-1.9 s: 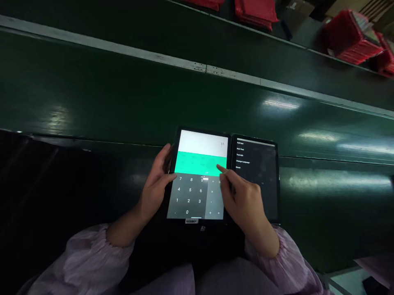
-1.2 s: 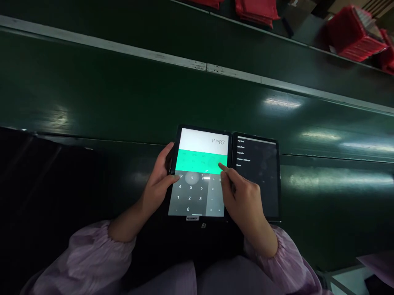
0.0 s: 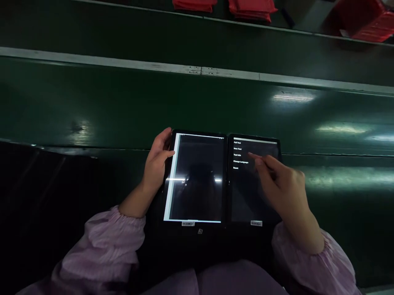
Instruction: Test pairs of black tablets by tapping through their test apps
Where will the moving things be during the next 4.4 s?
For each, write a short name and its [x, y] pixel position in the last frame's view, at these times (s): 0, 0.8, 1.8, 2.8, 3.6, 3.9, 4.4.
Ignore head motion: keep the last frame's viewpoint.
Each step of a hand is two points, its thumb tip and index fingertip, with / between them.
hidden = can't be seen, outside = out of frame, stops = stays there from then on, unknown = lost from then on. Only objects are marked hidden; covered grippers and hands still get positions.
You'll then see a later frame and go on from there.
right hand: [255, 156]/[248, 170] [258, 161]/[249, 170] [238, 174]/[225, 169] [257, 155]/[250, 163] [261, 157]/[254, 162] [262, 156]/[255, 163] [258, 156]/[249, 159]

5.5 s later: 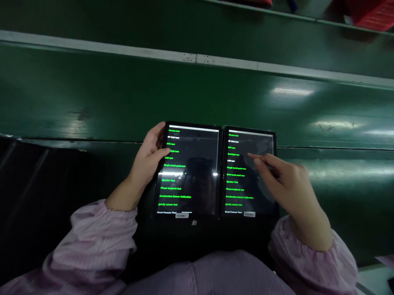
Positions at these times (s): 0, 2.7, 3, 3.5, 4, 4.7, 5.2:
black tablet with barcode sticker: hidden outside outside outside [88, 208] [224, 214] [257, 177]
black tablet with barcode sticker: hidden hidden hidden outside [115, 250] [179, 217] [169, 176]
right hand: [254, 160]/[253, 172] [4, 208]/outside unknown

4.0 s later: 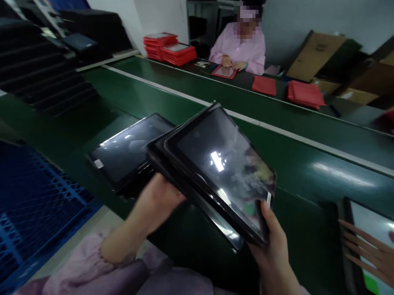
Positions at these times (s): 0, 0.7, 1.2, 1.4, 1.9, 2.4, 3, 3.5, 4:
black tablet with barcode sticker: [223, 168] [253, 239] [290, 223] [285, 215] [283, 218] [283, 217] [284, 216] [280, 213] [284, 208]
black tablet with barcode sticker: [200, 201] [216, 219] [216, 186] [217, 187] [217, 186] [217, 185] [218, 185] [230, 186] [233, 184]
left hand: [174, 178]/[181, 167] [239, 201]/[231, 191] [211, 167]/[208, 157] [227, 175]/[226, 162] [248, 171]/[241, 159] [247, 173]/[246, 163] [213, 157]/[207, 150] [217, 165]/[214, 158] [217, 171]/[216, 157]
right hand: [255, 198]/[240, 204] [271, 235]/[259, 230] [306, 224]/[300, 223] [300, 216]/[306, 209] [302, 211]/[303, 202] [305, 208]/[303, 201] [307, 220]/[307, 206] [304, 217]/[302, 205] [302, 216]/[310, 203]

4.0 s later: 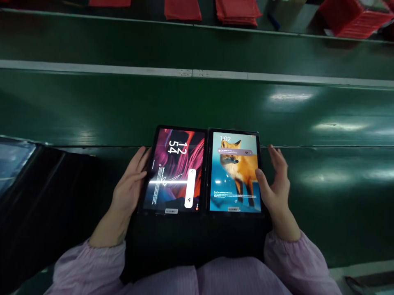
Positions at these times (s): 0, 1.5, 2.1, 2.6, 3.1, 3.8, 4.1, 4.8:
left hand: [146, 165]/[146, 143] [145, 178]/[146, 156] [148, 166]/[147, 152] [164, 164]/[147, 146] [151, 156]/[147, 143] [164, 195]/[147, 154] [167, 164]/[141, 139] [171, 181]/[148, 145]
right hand: [254, 168]/[262, 147] [248, 211]/[240, 215] [247, 212]/[237, 218] [249, 213]/[245, 223] [251, 213]/[247, 223] [254, 212]/[251, 223] [252, 212]/[249, 222] [257, 213]/[255, 225]

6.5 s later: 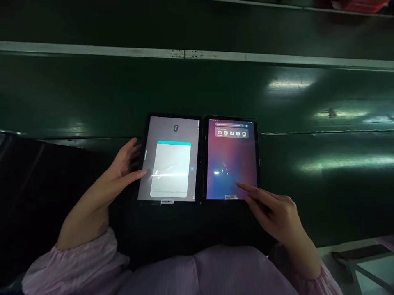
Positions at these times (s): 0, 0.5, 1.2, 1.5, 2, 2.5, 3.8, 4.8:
left hand: [148, 166]/[135, 137] [146, 162]/[136, 137] [151, 164]/[138, 137] [150, 164]/[137, 136] [149, 184]/[137, 145] [146, 164]/[136, 136] [145, 123]/[144, 113] [145, 125]/[144, 114]
right hand: [247, 192]/[237, 198] [238, 205]/[227, 208] [248, 196]/[236, 203] [247, 200]/[240, 213] [223, 206]/[223, 219] [242, 202]/[242, 219] [235, 191]/[222, 187] [247, 180]/[238, 191]

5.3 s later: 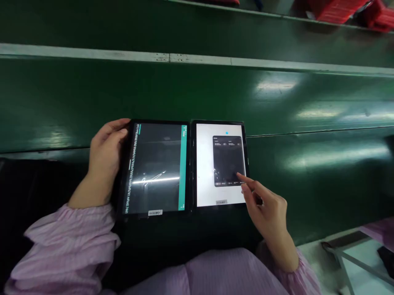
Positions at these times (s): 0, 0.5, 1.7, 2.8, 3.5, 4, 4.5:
left hand: [128, 131]/[127, 121] [130, 131]/[127, 121] [128, 131]/[129, 121] [128, 155]/[119, 138] [140, 148]/[147, 135] [176, 135]/[183, 130] [177, 136]/[184, 130]
right hand: [244, 182]/[232, 175] [224, 201]/[217, 205] [245, 196]/[245, 218] [212, 205]/[210, 221] [213, 205]/[209, 219] [230, 209]/[215, 210] [255, 173]/[244, 177]

